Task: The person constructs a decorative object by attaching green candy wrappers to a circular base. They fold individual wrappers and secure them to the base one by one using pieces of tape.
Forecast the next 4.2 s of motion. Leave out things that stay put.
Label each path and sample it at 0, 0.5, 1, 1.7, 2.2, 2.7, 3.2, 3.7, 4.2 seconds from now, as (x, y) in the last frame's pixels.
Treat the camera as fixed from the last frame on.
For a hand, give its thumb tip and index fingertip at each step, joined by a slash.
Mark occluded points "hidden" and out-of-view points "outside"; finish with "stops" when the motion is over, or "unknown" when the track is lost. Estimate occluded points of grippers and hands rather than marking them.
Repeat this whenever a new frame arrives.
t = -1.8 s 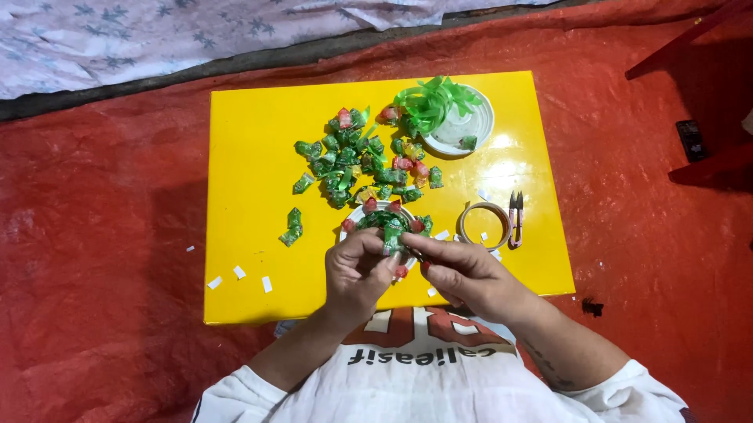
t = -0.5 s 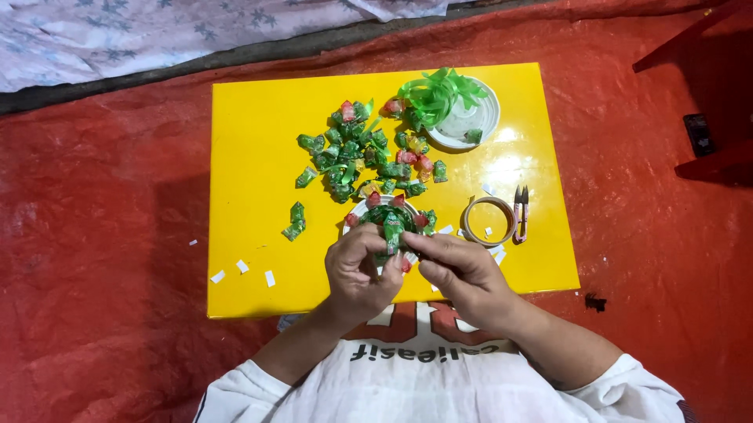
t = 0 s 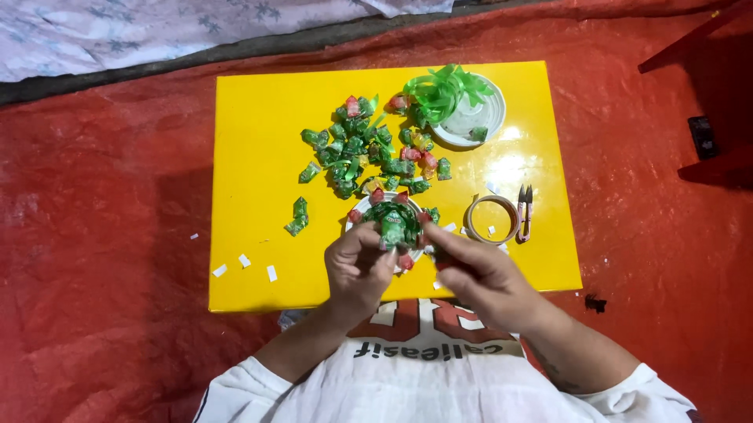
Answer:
right hand: (446, 273)/(430, 229) (429, 273)/(407, 227) (433, 270)/(414, 236) (448, 270)/(425, 223) (431, 275)/(414, 226) (445, 268)/(425, 222) (434, 265)/(413, 234) (432, 262)/(406, 234) (445, 274)/(413, 236)

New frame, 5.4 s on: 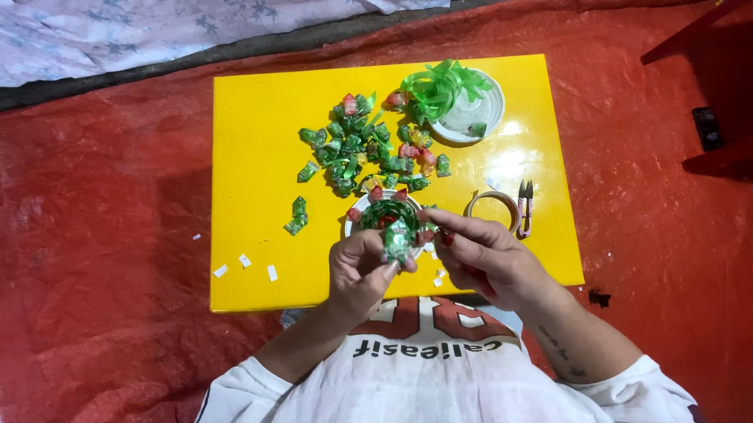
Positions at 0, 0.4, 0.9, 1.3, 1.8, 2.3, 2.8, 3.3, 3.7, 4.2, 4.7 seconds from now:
green wrapped candy: (397, 240) (387, 224) (393, 226) (395, 227) (397, 232) (397, 232) (395, 233) (398, 243) (397, 234) stops
red-handled thread snips: (448, 240) (443, 248) (445, 244) (449, 248) (442, 261) (435, 260) (437, 262) (440, 264) (447, 258) hidden hidden
left hand: (399, 266)/(395, 269) (397, 242)/(395, 242) (399, 247)/(397, 246) (395, 258)/(392, 260) (401, 261)/(399, 261) (400, 261)/(396, 259) (403, 268)/(398, 267) (397, 267)/(394, 268) (393, 263)/(389, 266) (402, 265)/(398, 265) (398, 260)/(394, 259)
right hand: (456, 243)/(427, 212) (453, 257)/(420, 211) (442, 255)/(423, 220) (459, 254)/(438, 218) (432, 274)/(417, 229) (432, 272)/(410, 235) (429, 266)/(402, 237) (447, 268)/(413, 239) (452, 273)/(434, 219) (428, 268)/(402, 230) (451, 254)/(422, 220)

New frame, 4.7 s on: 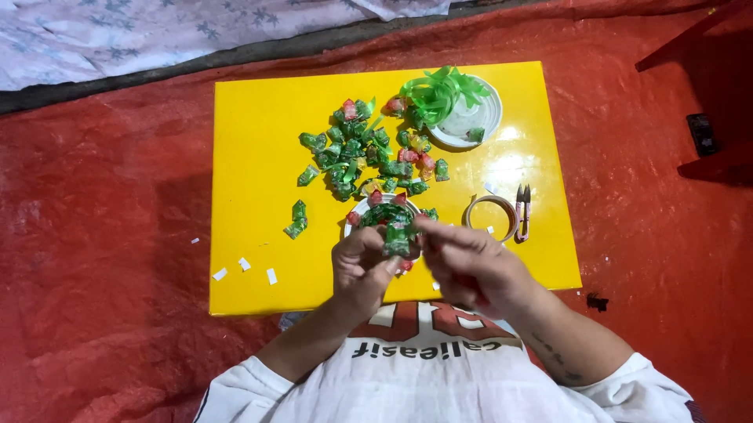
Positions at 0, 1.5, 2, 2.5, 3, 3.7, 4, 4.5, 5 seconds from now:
green wrapped candy: (397, 239) (386, 227) (379, 228) (376, 224) (394, 225) (397, 230) (378, 217) (372, 226) (380, 221)
red-handled thread snips: hidden hidden hidden (440, 241) (436, 199) (453, 210) (435, 224) (414, 248) (419, 245)
left hand: (398, 263)/(394, 262) (391, 251)/(389, 247) (389, 253)/(386, 248) (375, 249)/(375, 247) (400, 252)/(402, 244) (389, 239)/(396, 213) (366, 221)/(371, 205) (351, 228)/(362, 211) (363, 226)/(370, 209)
right hand: (450, 257)/(422, 224) (441, 259)/(433, 202) (428, 267)/(411, 221) (424, 252)/(428, 188) (401, 228)/(403, 146) (412, 232)/(417, 159) (430, 231)/(418, 181) (402, 259)/(389, 209) (407, 255)/(399, 209)

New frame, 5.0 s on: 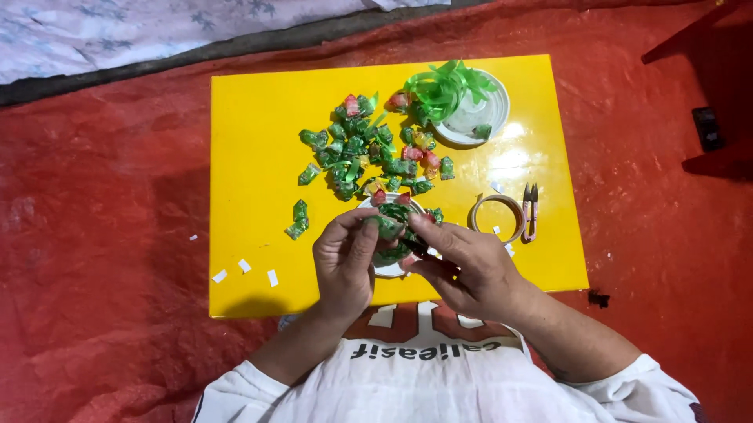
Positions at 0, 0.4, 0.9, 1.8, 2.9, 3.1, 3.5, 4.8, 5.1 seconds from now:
green wrapped candy: (387, 227) (384, 230) (389, 244) (399, 241) (414, 238) (403, 241) (345, 241) (342, 255) (337, 253)
red-handled thread snips: (431, 255) hidden hidden (492, 224) (489, 239) (466, 245) (490, 231) (471, 257) (473, 265)
left hand: (370, 233)/(377, 214) (394, 248)/(386, 215) (400, 264)/(391, 236) (393, 257)/(395, 251) (415, 253)/(405, 226) (402, 251)/(392, 227) (352, 249)/(352, 240) (335, 255)/(336, 244) (343, 258)/(331, 248)
right hand: (417, 264)/(410, 217) (423, 257)/(406, 219) (427, 264)/(403, 226) (482, 229)/(472, 197) (470, 242)/(467, 202) (424, 256)/(432, 207) (471, 236)/(487, 203) (463, 263)/(464, 245) (440, 224)/(441, 218)

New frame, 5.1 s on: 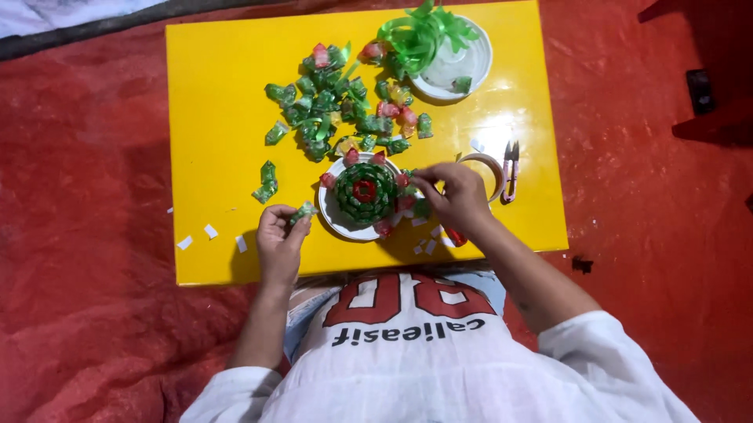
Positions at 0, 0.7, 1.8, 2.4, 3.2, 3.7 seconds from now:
green wrapped candy: (302, 213) (293, 216) (298, 190) stops
red-handled thread snips: (453, 230) (453, 230) (453, 230) (445, 216) (435, 199) (442, 201)
red wrapped candy: (388, 110) hidden (405, 152) (365, 203) (328, 220) (322, 213)
left hand: (309, 218)/(297, 208) (302, 216)/(296, 204) (296, 176)/(294, 160) (358, 223)/(357, 195) (333, 234)/(326, 211) (311, 217)/(326, 203)
right hand: (412, 181)/(414, 176) (386, 117)/(375, 110) (410, 164)/(396, 167) (376, 213)/(372, 237) (431, 213)/(433, 191) (443, 212)/(445, 179)

